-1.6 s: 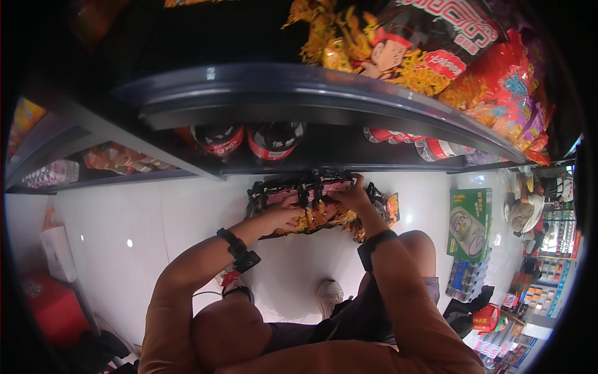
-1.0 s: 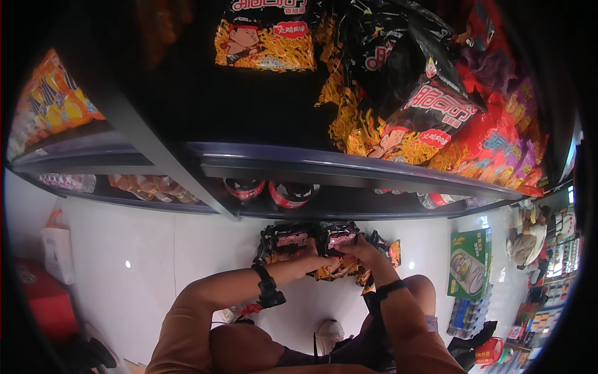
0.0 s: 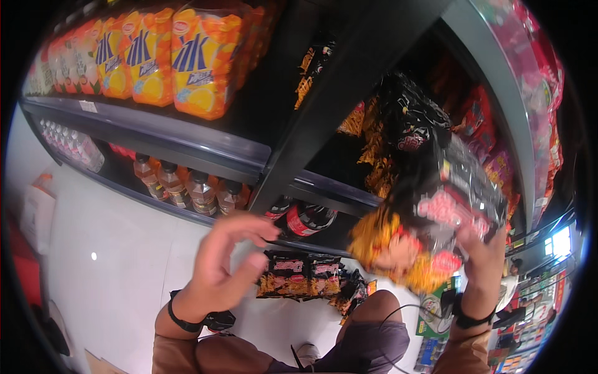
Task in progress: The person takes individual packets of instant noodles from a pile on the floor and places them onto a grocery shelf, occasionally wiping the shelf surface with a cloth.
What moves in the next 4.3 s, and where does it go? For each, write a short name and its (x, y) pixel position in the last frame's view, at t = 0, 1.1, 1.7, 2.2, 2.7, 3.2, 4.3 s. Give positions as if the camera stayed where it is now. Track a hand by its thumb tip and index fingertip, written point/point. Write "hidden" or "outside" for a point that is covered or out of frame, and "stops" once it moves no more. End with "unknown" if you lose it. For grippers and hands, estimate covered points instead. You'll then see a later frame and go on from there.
stack of black and yellow noodle packets: (430, 217) (299, 119) (299, 119) (299, 119) (299, 119) (299, 119) hidden
stack of black and yellow noodle packets: (285, 274) (285, 274) (293, 275) (299, 272) (316, 266) (408, 260) (348, 121)
left hand: (269, 262)/(268, 222) (272, 253)/(275, 245) (283, 281)/(270, 261) (286, 281)/(281, 267) (303, 289)/(296, 254) (330, 299)/(338, 253) (332, 125)/(317, 105)
right hand: (453, 233)/(466, 186) (414, 153)/(412, 133) (320, 273)/(338, 265) (340, 273)/(343, 268) (318, 273)/(323, 262) (429, 268)/(459, 207) (401, 157)/(409, 123)

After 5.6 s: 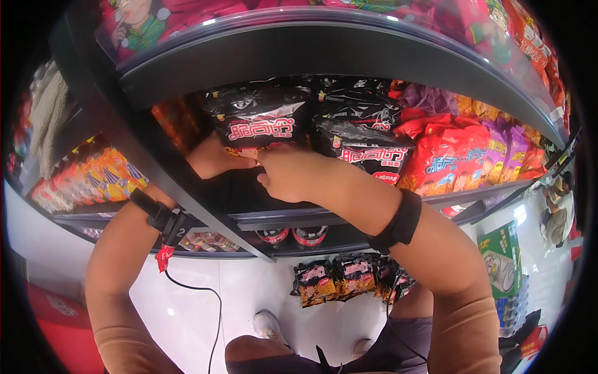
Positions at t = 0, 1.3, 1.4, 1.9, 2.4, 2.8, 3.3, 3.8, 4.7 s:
black and yellow noodle packet: (357, 276) (357, 276) (357, 275) (355, 274) (359, 272) (354, 276) (338, 172) (347, 154) (351, 166)
black and yellow noodle packet: (316, 282) (316, 282) (316, 282) (316, 281) (316, 280) (317, 281) (251, 294) (132, 219) (244, 157)
left hand: (254, 164)/(258, 135) (205, 151)/(204, 151) (130, 187)/(132, 170) (311, 286)/(299, 273) (315, 283)/(306, 277) (315, 288)/(298, 276) (234, 301)/(243, 278) (128, 241)/(120, 218) (219, 167)/(221, 161)
right hand: (265, 181)/(270, 168) (365, 241)/(357, 230) (366, 279)/(359, 270) (350, 281)/(368, 260) (348, 280)/(374, 265) (352, 278)/(363, 261) (332, 218)/(352, 190) (276, 133)/(286, 95) (291, 150)/(296, 116)

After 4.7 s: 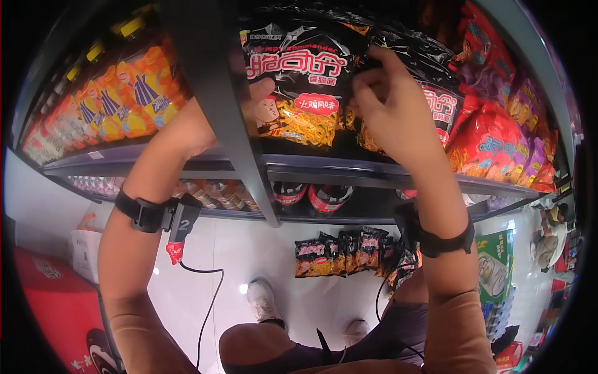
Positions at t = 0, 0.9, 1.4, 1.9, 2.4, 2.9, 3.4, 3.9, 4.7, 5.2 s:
black and yellow noodle packet: (297, 86) (324, 106) stops
stack of black and yellow noodle packets: hidden hidden (419, 262) (392, 277) (394, 274) (413, 248) (406, 240) (468, 74) hidden hidden
left hand: (261, 93)/(259, 92) (195, 94)/(190, 67) (303, 269)/(315, 266) (374, 269)/(376, 256) (383, 284)/(387, 271) (411, 273)/(405, 239) (433, 260)/(428, 224) (278, 94)/(192, 58) (269, 101)/(218, 57) (257, 89)/(201, 64)
right hand: (355, 89)/(364, 56) (416, 191)/(412, 169) (458, 244)/(460, 239) (400, 286)/(411, 276) (409, 274)/(406, 272) (420, 252)/(428, 239) (454, 278)/(460, 198) (487, 64)/(464, 57) (439, 13)/(427, 12) (419, 19)/(421, 14)

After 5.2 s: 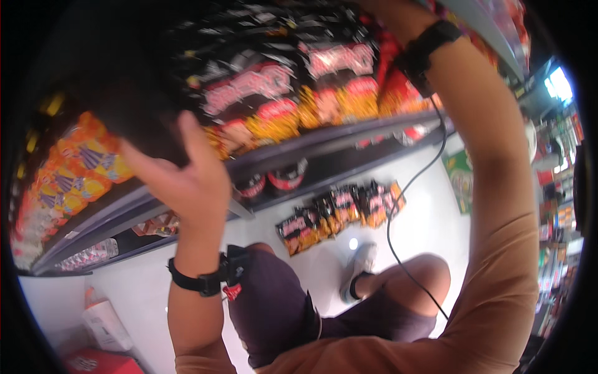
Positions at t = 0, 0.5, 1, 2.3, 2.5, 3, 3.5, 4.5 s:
stack of black and yellow noodle packets: (376, 204) (376, 204) (376, 204) (375, 205) (386, 208) (382, 209) (390, 202) (393, 42)
left hand: (186, 117)/(129, 115) (170, 117)/(134, 141) (284, 175)/(261, 165) (364, 214)/(352, 210) (363, 214)/(350, 208) (378, 209)/(363, 201) (385, 204)/(372, 190) outside/(371, 0)
right hand: outside (439, 164)/(439, 158) (486, 184)/(484, 178) (415, 214)/(409, 210) (393, 209)/(389, 206) (383, 207)/(380, 202) (399, 213)/(398, 193) (443, 40)/(405, 21)

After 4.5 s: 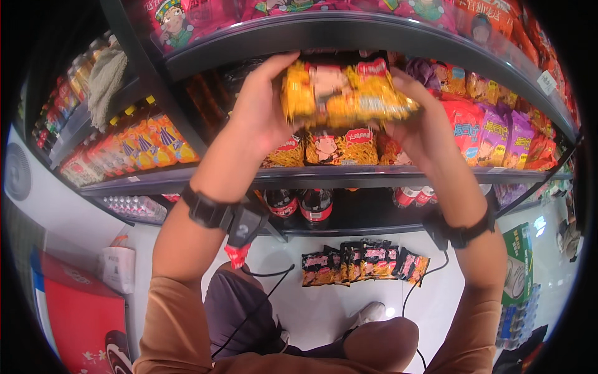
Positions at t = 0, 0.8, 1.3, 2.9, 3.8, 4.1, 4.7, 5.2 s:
stack of black and yellow noodle packets: (346, 92) (337, 61) (348, 70) hidden hidden hidden hidden (341, 66)
stack of black and yellow noodle packets: (378, 260) (378, 260) (378, 260) (378, 260) (379, 254) (390, 253) (398, 263) (425, 259)
left hand: (302, 56)/(324, 60) (308, 29)/(313, 28) (326, 54)/(319, 47) unknown
right hand: (399, 80)/(385, 70) (352, 26)/(354, 17) (354, 53)/(361, 30) (474, 272)/(476, 263) (421, 274)/(421, 267) (390, 261)/(395, 260) (400, 267)/(405, 262) (423, 281)/(418, 260)

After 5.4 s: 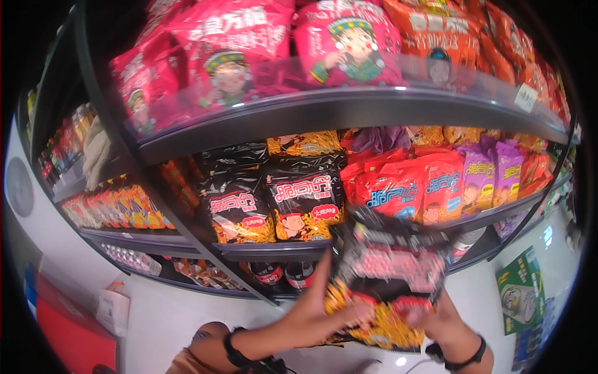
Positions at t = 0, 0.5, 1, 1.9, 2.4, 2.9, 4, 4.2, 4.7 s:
stack of black and yellow noodle packets: (385, 280) (243, 189) (267, 161) (236, 132) (240, 124) (244, 124) hidden hidden hidden
left hand: (363, 307)/(337, 255) (208, 179)/(216, 173) (146, 219)/(166, 210) (204, 132)/(212, 135) (221, 130)/(224, 130) (233, 130)/(229, 123) (135, 189)/(139, 177) (220, 307)/(225, 301) (316, 328)/(298, 323)
right hand: (401, 319)/(406, 259) (258, 160)/(263, 151) (264, 122)/(258, 134) (245, 97)/(247, 105) (244, 94)/(249, 97) (250, 111)/(255, 107) (347, 275)/(347, 273) (387, 327)/(387, 324) (350, 327)/(368, 319)

